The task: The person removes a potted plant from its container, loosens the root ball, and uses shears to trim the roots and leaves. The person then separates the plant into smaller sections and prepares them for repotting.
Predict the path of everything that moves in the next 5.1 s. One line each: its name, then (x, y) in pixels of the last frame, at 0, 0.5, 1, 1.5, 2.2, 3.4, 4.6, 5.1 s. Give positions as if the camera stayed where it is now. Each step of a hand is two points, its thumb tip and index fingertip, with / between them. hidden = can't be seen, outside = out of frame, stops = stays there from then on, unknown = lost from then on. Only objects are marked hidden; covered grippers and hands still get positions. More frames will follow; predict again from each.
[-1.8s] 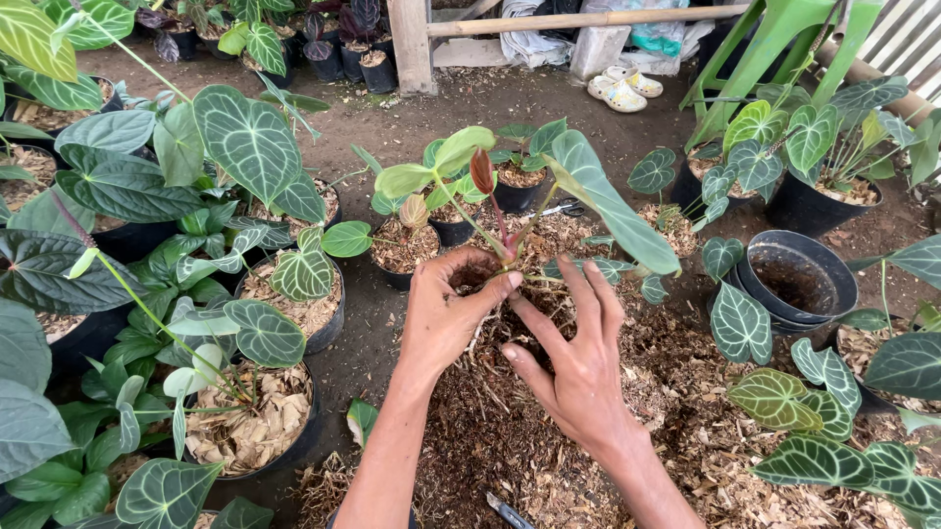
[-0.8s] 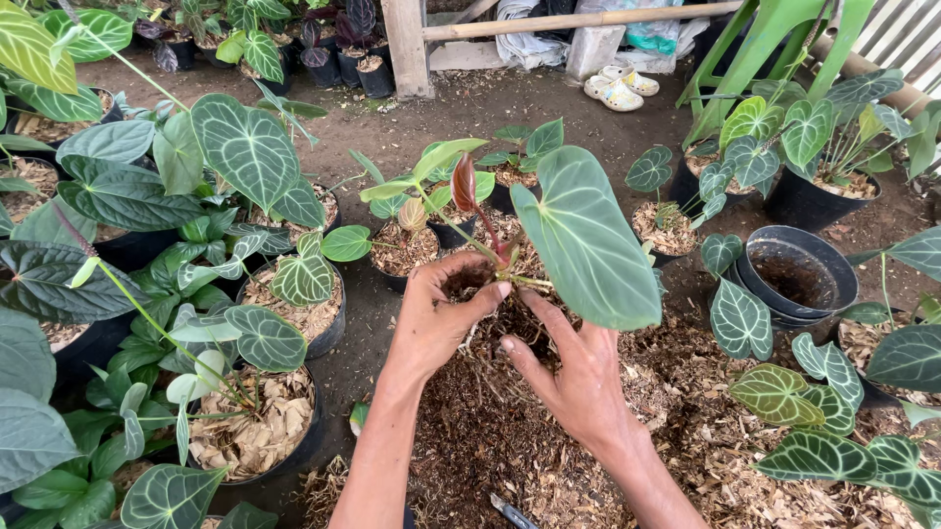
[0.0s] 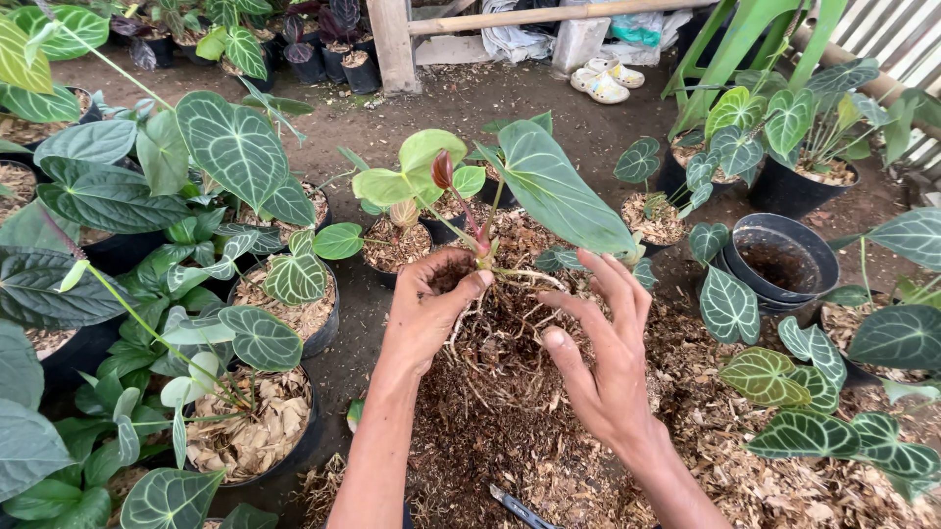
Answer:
anthurium plant with bare roots: (485, 253) (488, 301) (479, 345) (456, 359) (455, 352) (434, 354) (440, 347) (437, 360)
black utility knife: (523, 510) (523, 510) (523, 510) (544, 520) (543, 515) hidden outside outside
left hand: (490, 278)/(490, 267) (487, 320)/(489, 312) (477, 364)/(478, 350) (459, 388)/(476, 350) (444, 395)/(454, 355) (444, 351)/(429, 329) (472, 391)/(449, 371) (463, 413)/(454, 395)
right hand: (550, 330)/(547, 302) (603, 341)/(596, 334) (527, 463)/(524, 472) (519, 520)/(521, 524) (550, 466)/(545, 457) outside (533, 466)/(531, 408) (525, 477)/(520, 418)

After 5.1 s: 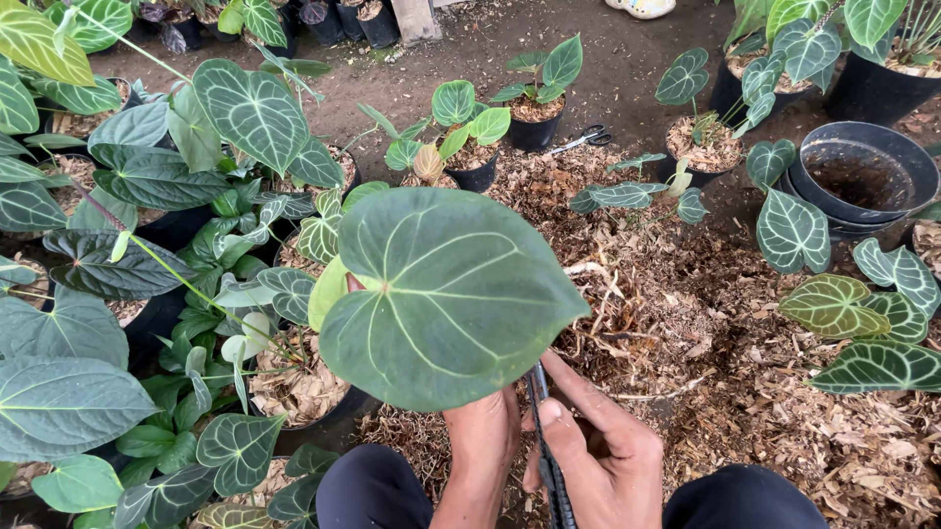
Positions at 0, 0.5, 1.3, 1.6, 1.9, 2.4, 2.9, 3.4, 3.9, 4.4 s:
anthurium plant with bare roots: (463, 301) (471, 306) (467, 313) (472, 318) (474, 323) (469, 336) (469, 345) (465, 341) (464, 335) (484, 301)
left hand: (491, 352)/(483, 335) (503, 357)/(497, 341) (501, 357)/(490, 337) (512, 360)/(505, 341) (521, 371)/(502, 342) (525, 366)/(503, 334) (528, 359)/(505, 326) (528, 354)/(504, 322) (520, 350)/(495, 318) (508, 342)/(483, 314)
right hand: (549, 408)/(545, 353) (550, 403)/(546, 353) (559, 402)/(553, 350) (558, 398)/(547, 357) (554, 399)/(539, 362) (549, 406)/(531, 367) (553, 401)/(525, 390) (550, 394)/(529, 348) (548, 387)/(529, 370) (559, 385)/(528, 353)

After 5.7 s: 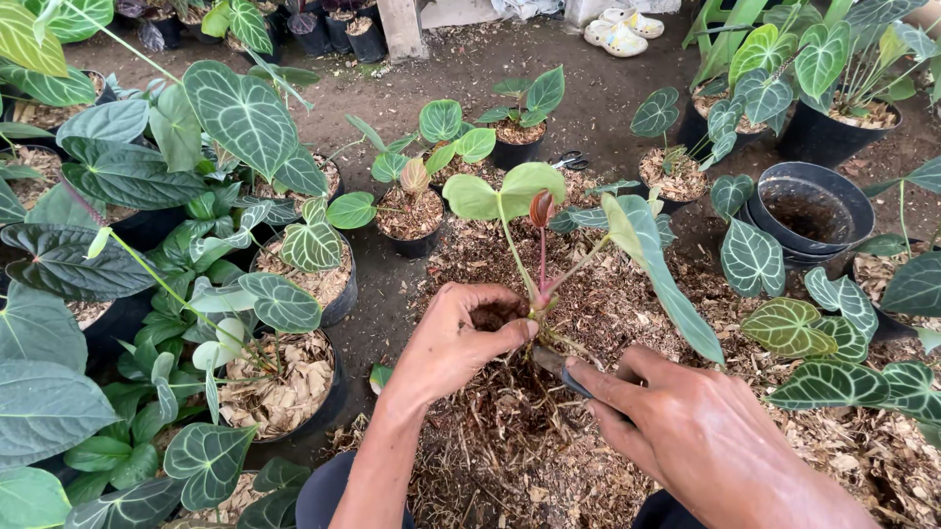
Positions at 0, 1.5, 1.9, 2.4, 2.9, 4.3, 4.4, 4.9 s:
anthurium plant with bare roots: (541, 298) (551, 310) (551, 311) (558, 316) (555, 321) (495, 257) (494, 256) (506, 265)
black utility knife: (581, 382) (585, 379) (587, 378) (598, 384) (599, 389) (598, 368) (609, 363) (587, 329)
left hand: (532, 329)/(535, 323) (537, 343)/(535, 332) (536, 344)/(535, 334) (536, 352)/(547, 337) (531, 356)/(544, 342) (497, 284)/(498, 269) (499, 288)/(497, 276) (506, 293)/(506, 277)
right hand: (599, 421)/(574, 362) (600, 421)/(573, 364) (598, 421)/(579, 367) (596, 422)/(581, 366) (598, 416)/(584, 372) (580, 362)/(585, 355) (578, 347)/(582, 336) (530, 318)/(568, 282)

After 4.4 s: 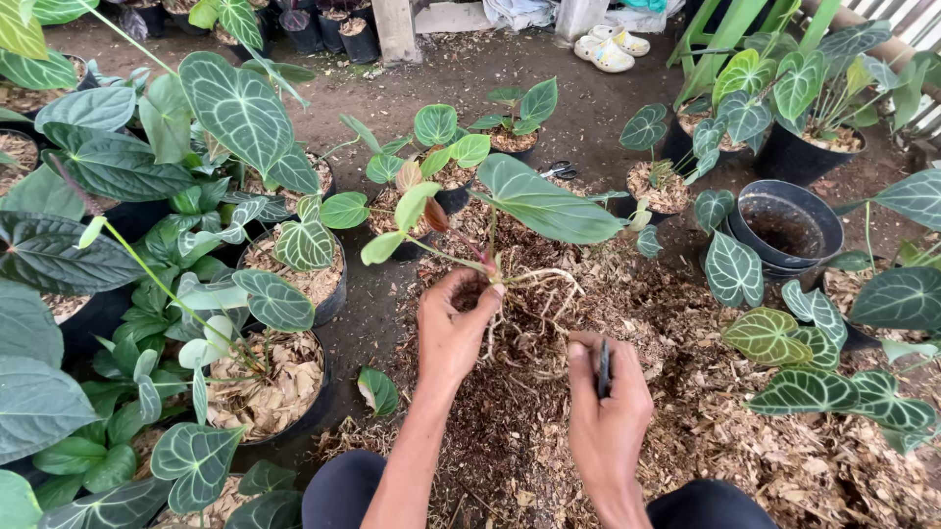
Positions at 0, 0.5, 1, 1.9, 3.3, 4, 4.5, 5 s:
anthurium plant with bare roots: (493, 264) (504, 274) (503, 276) (500, 277) (485, 339) (520, 336) (546, 340) (553, 345)
black utility knife: (603, 372) (582, 338) (580, 346) (590, 342) (615, 405) (614, 411) (629, 409) (635, 416)
left hand: (496, 295)/(495, 284) (504, 301)/(503, 285) (506, 307)/(506, 285) (509, 303)/(512, 290) (474, 372)/(501, 371) (503, 373)/(545, 378) (532, 371)/(558, 355) (532, 381)/(579, 359)
right hand: (574, 355)/(577, 345) (527, 326)/(564, 291) (520, 329)/(580, 282) (525, 328)/(571, 282) (607, 430)/(594, 374) (604, 443)/(589, 382) (613, 437)/(603, 382) (625, 447)/(611, 391)

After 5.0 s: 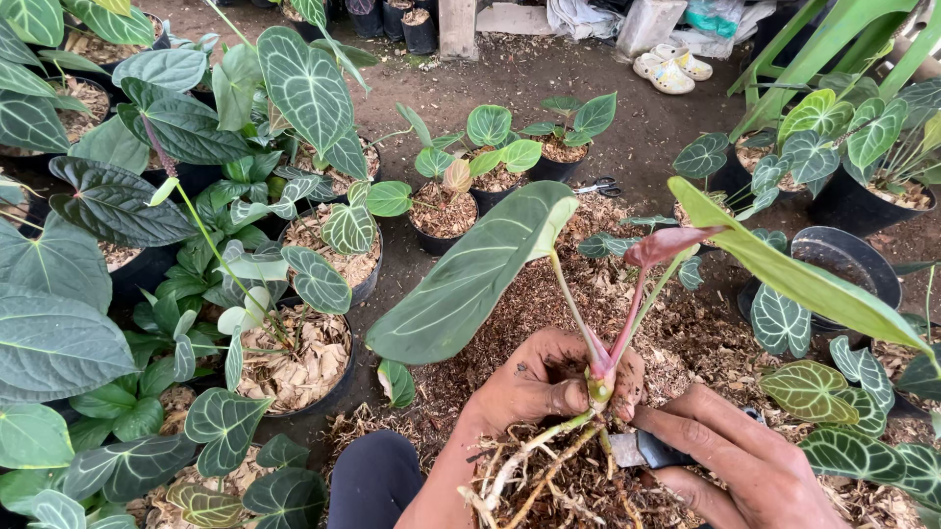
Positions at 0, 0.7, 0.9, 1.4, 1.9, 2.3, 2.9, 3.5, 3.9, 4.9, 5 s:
anthurium plant with bare roots: (600, 364) (602, 365) (604, 363) (606, 358) (610, 368) (574, 328) (606, 284) (597, 283) (591, 277) (580, 279) (578, 276)
black utility knife: (670, 450) (669, 449) (671, 450) (673, 450) (690, 466) (790, 448) (658, 433) (618, 373) (608, 367) (618, 368) (617, 369)
left hand: (577, 398)/(623, 382) (580, 402)/(617, 385) (586, 399)/(614, 389) (594, 398)/(610, 375) (598, 406)/(615, 383) (571, 360)/(585, 336) (614, 309)/(598, 292) (602, 313)/(593, 294) (598, 303)/(591, 284) (591, 306)/(584, 291) (588, 303)/(577, 293)
right hand: (657, 479)/(648, 420) (662, 483)/(651, 415) (662, 482)/(653, 413) (658, 478)/(657, 407) (678, 497)/(674, 421) (715, 445)/(729, 393) (617, 387)/(639, 363) (588, 350)/(610, 327) (581, 339)/(603, 320) (584, 348)/(601, 330) (584, 350)/(602, 331)

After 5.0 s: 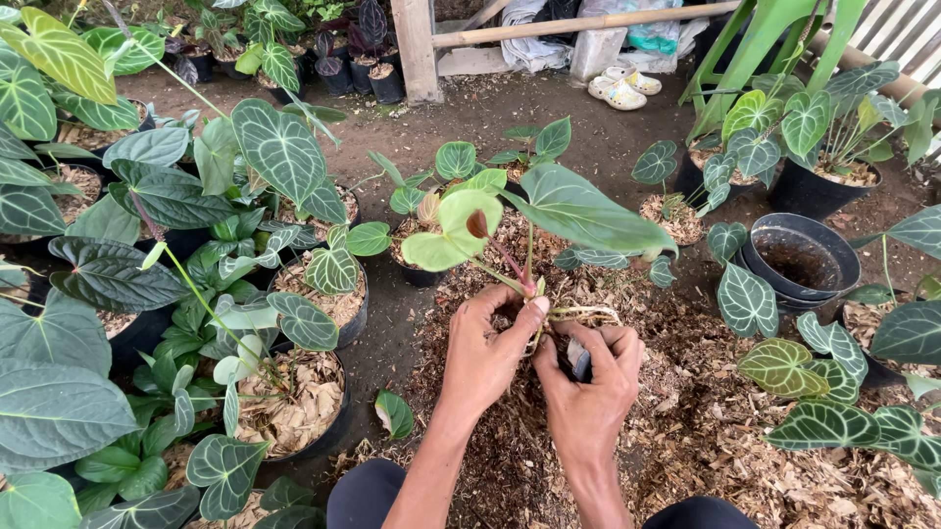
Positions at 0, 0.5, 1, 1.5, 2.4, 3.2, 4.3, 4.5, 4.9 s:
anthurium plant with bare roots: (532, 282) (529, 283) (533, 287) (533, 286) (491, 290) (480, 318) (484, 327) stops
black utility knife: (579, 361) (586, 368) (601, 367) (605, 369) (693, 444) (559, 452) (560, 456) stops
left hand: (541, 304)/(533, 298) (542, 305)/(538, 315) (548, 317)/(545, 313) (548, 322)/(543, 308) (515, 314)/(502, 295) (507, 330)/(482, 304) (514, 333)/(484, 311) stops
right hand: (548, 349)/(561, 329) (548, 350)/(562, 330) (557, 350)/(568, 332) (558, 350)/(572, 329) (664, 392)/(663, 372) (543, 364)/(530, 403) (531, 362)/(542, 388) stops

